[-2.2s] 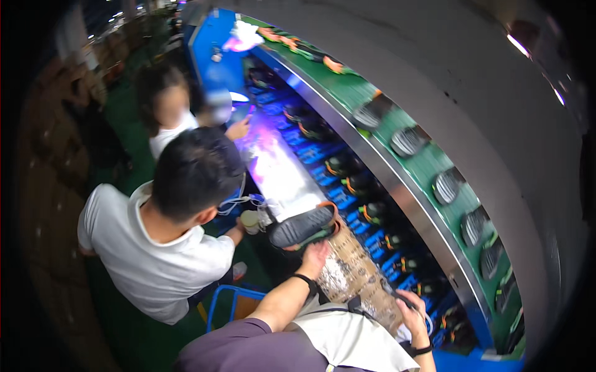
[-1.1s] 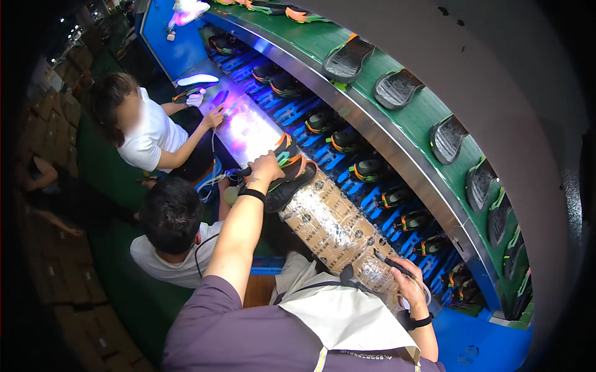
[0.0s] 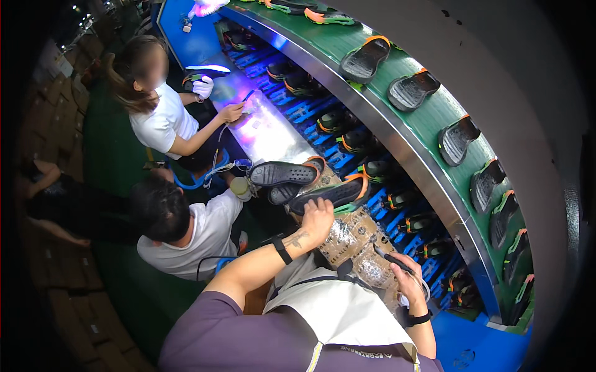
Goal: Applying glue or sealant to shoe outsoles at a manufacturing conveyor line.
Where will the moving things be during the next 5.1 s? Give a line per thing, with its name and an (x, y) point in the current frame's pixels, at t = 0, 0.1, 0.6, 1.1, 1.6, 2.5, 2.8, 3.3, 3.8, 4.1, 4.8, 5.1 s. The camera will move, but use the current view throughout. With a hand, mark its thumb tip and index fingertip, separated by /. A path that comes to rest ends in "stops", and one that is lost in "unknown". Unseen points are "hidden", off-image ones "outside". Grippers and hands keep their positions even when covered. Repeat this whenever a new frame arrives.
glue brush with feed tube: (394, 260) (393, 261) (395, 264) (398, 264) (406, 251) (408, 238) (410, 241) (412, 223) (392, 203) (393, 202) (390, 246) (388, 211)
black outsole with orange and green trim: hidden hidden hidden hidden hidden (319, 45) (304, 107) (342, 189) (356, 209) (362, 217) (356, 199) (366, 216)
black outsole with orange and green trim: (328, 195) (314, 194) (318, 195) (309, 201) stops
left hand: (322, 213)/(320, 198) (312, 213)/(310, 200) (349, 182)/(336, 159) (362, 77)/(354, 60) (340, 39)/(340, 29) (322, 56)/(302, 51) (319, 111)/(317, 107) (326, 176)/(351, 173) (327, 183)/(363, 183) (337, 190)/(368, 188) (334, 175)/(369, 178) (342, 189)/(376, 192)
right hand: (391, 267)/(391, 258) (391, 269)/(392, 260) (393, 270)/(394, 262) (395, 270)/(397, 263) (400, 263)/(402, 245) (405, 242)/(404, 231) (408, 246)/(409, 234) (418, 226)/(415, 219) (387, 210)/(386, 198) (387, 205)/(385, 191) (384, 249)/(381, 236) (379, 219)/(379, 200)

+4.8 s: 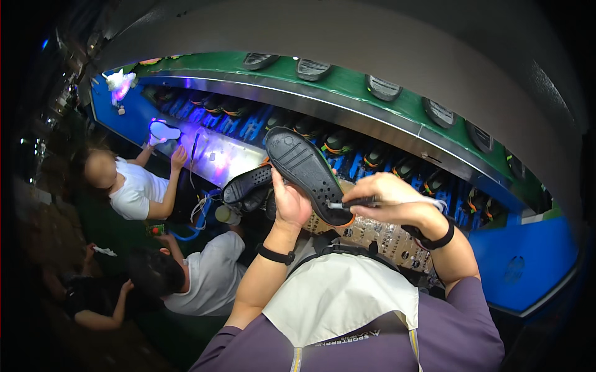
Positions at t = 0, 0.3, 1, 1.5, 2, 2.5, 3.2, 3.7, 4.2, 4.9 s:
glue brush with feed tube: (357, 202) (325, 170) (323, 180) (322, 192) (337, 193) (334, 188) (368, 170) (335, 176) (368, 186) (330, 165)
black outsole with orange and green trim: (307, 175) (323, 185) (286, 173) (251, 152) (276, 126) (327, 131) (293, 199) (303, 188) (304, 200) (311, 174)
left hand: (274, 164)/(309, 150) (284, 172)/(321, 158) (250, 162)/(283, 141) (213, 150)/(264, 123) (220, 110)/(293, 97) (311, 87)/(335, 108) (262, 185)/(296, 195) (289, 191)/(315, 201) (281, 198)/(306, 203) (292, 186)/(314, 176)
right hand: (352, 208)/(342, 197) (320, 182)/(311, 165) (320, 190)/(312, 174) (320, 212)/(304, 191) (335, 214)/(311, 197) (338, 196)/(315, 185) (363, 177)/(359, 169) (328, 179)/(325, 175) (363, 185)/(359, 184) (317, 166)/(318, 156)

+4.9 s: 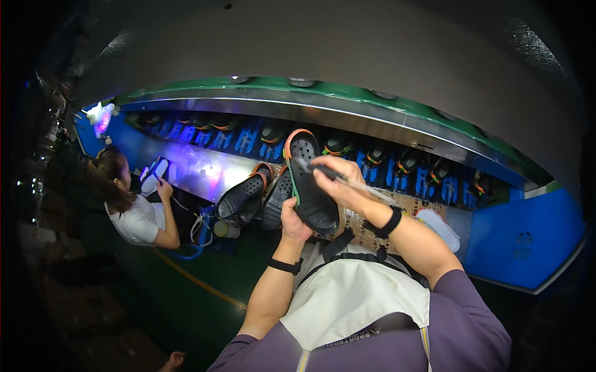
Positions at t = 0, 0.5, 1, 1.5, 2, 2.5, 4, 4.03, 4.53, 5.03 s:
glue brush with feed tube: (329, 172) (315, 149) (287, 189) (291, 201) (297, 197) (303, 211) (328, 181) (342, 162) (327, 190) (327, 168)
black outsole with orange and green trim: (310, 181) (308, 184) (283, 183) (280, 175) (255, 166) (223, 166) (293, 170) (294, 172) (287, 178) (284, 182)
left hand: (293, 197)/(313, 183) (282, 193)/(315, 175) (261, 192)/(289, 170) (265, 193)/(288, 175) (229, 188)/(277, 154) (201, 196)/(262, 153) (262, 167)/(300, 165) (264, 169)/(304, 167) (260, 185)/(294, 172) (270, 200)/(287, 178)
right hand: (316, 174)/(314, 164) (309, 157)/(307, 136) (283, 203)/(269, 191) (303, 211)/(283, 206) (308, 210)/(290, 199) (311, 226)/(293, 212) (332, 192)/(321, 178) (333, 175)/(325, 160) (324, 204)/(313, 194) (321, 174)/(317, 167)

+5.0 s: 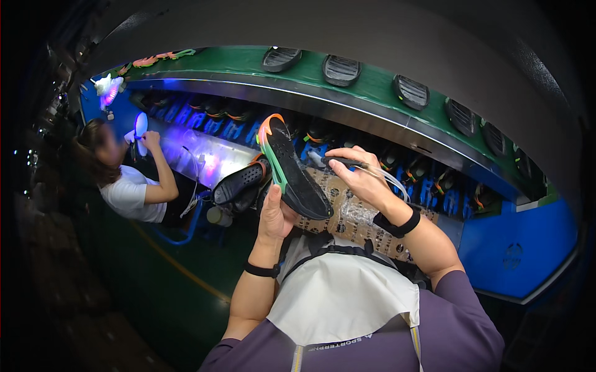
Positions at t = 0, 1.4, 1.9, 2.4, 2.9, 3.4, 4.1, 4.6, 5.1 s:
glue brush with feed tube: (337, 161) (370, 185) (383, 178) (366, 163) (374, 167) (364, 155) (305, 135) (326, 181) (293, 133)
black outsole with orange and green trim: (292, 169) (226, 68) hidden hidden hidden hidden hidden hidden hidden
black outsole with orange and green trim: hidden hidden hidden hidden (194, 90) (236, 138) (300, 168) (278, 159) (293, 175)
left hand: (276, 186)/(294, 168) (237, 92)/(221, 87) (233, 66)/(228, 61) (200, 67)/(195, 65) (196, 73)/(191, 71) (230, 137)/(243, 125) (258, 161)/(292, 141) (240, 154)/(280, 136) (250, 162)/(289, 143)
right hand: (331, 166)/(326, 159) (366, 188)/(363, 181) (378, 180)/(377, 172) (367, 175)/(360, 161) (374, 176)/(369, 167) (363, 155)/(359, 151) (299, 141)/(294, 132) (321, 187)/(312, 176) (293, 146)/(285, 136)

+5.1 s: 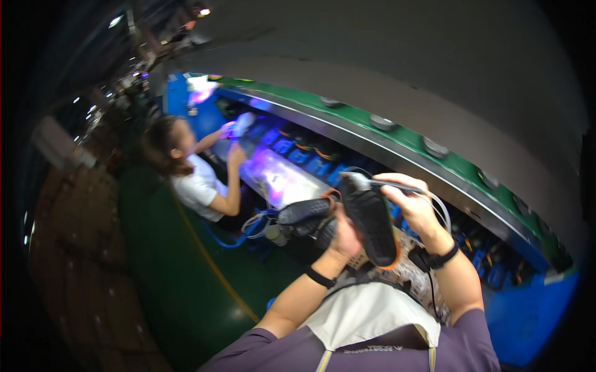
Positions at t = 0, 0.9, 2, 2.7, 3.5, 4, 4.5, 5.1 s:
glue brush with feed tube: (384, 184) (365, 237) (392, 231) (372, 212) (378, 219) (400, 218) (406, 220) (376, 184)
black outsole with orange and green trim: (370, 219) (323, 187) (384, 174) (324, 164) (371, 177) (347, 191) (363, 237) (364, 210)
left hand: (336, 198)/(373, 190) (290, 177)/(338, 167) (358, 141)/(389, 151) (296, 152)/(338, 142) (349, 141)/(379, 158) (317, 174)/(348, 170) (352, 232)/(366, 233) (343, 210)/(365, 203)
right hand: (382, 196)/(376, 185) (364, 248)/(352, 235) (387, 242)/(374, 228) (367, 223)/(365, 204) (368, 237)/(356, 219) (397, 223)/(393, 212) (405, 221)/(403, 216) (367, 186)/(368, 174)

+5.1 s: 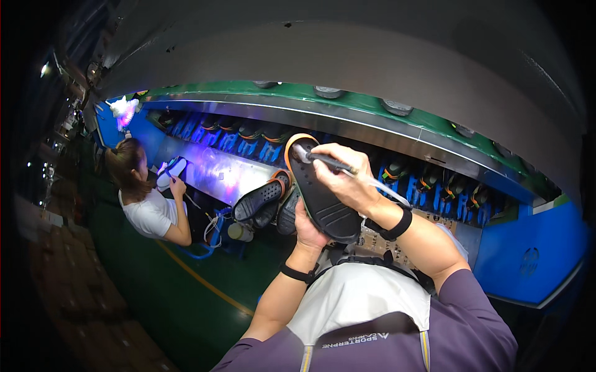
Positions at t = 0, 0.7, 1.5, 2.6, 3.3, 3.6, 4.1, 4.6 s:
glue brush with feed tube: (326, 160) (311, 160) (318, 191) (322, 220) (344, 217) (341, 220) (353, 134) (345, 162)
black outsole with orange and green trim: (322, 189) (313, 183) (292, 178) (248, 158) (312, 140) (320, 154) (318, 169) (308, 169)
left hand: (299, 196)/(321, 181) (290, 190)/(315, 170) (273, 192)/(301, 171) (220, 180)/(271, 145) (278, 137)/(314, 138) (296, 135)/(318, 141) (288, 167)/(324, 166) (279, 176)/(305, 166)
right hand: (317, 165)/(314, 152) (302, 167)/(295, 149) (307, 206)/(294, 195) (328, 240)/(310, 227) (346, 228)/(323, 219) (347, 225)/(326, 219) (349, 143)/(345, 127) (344, 165)/(337, 159)

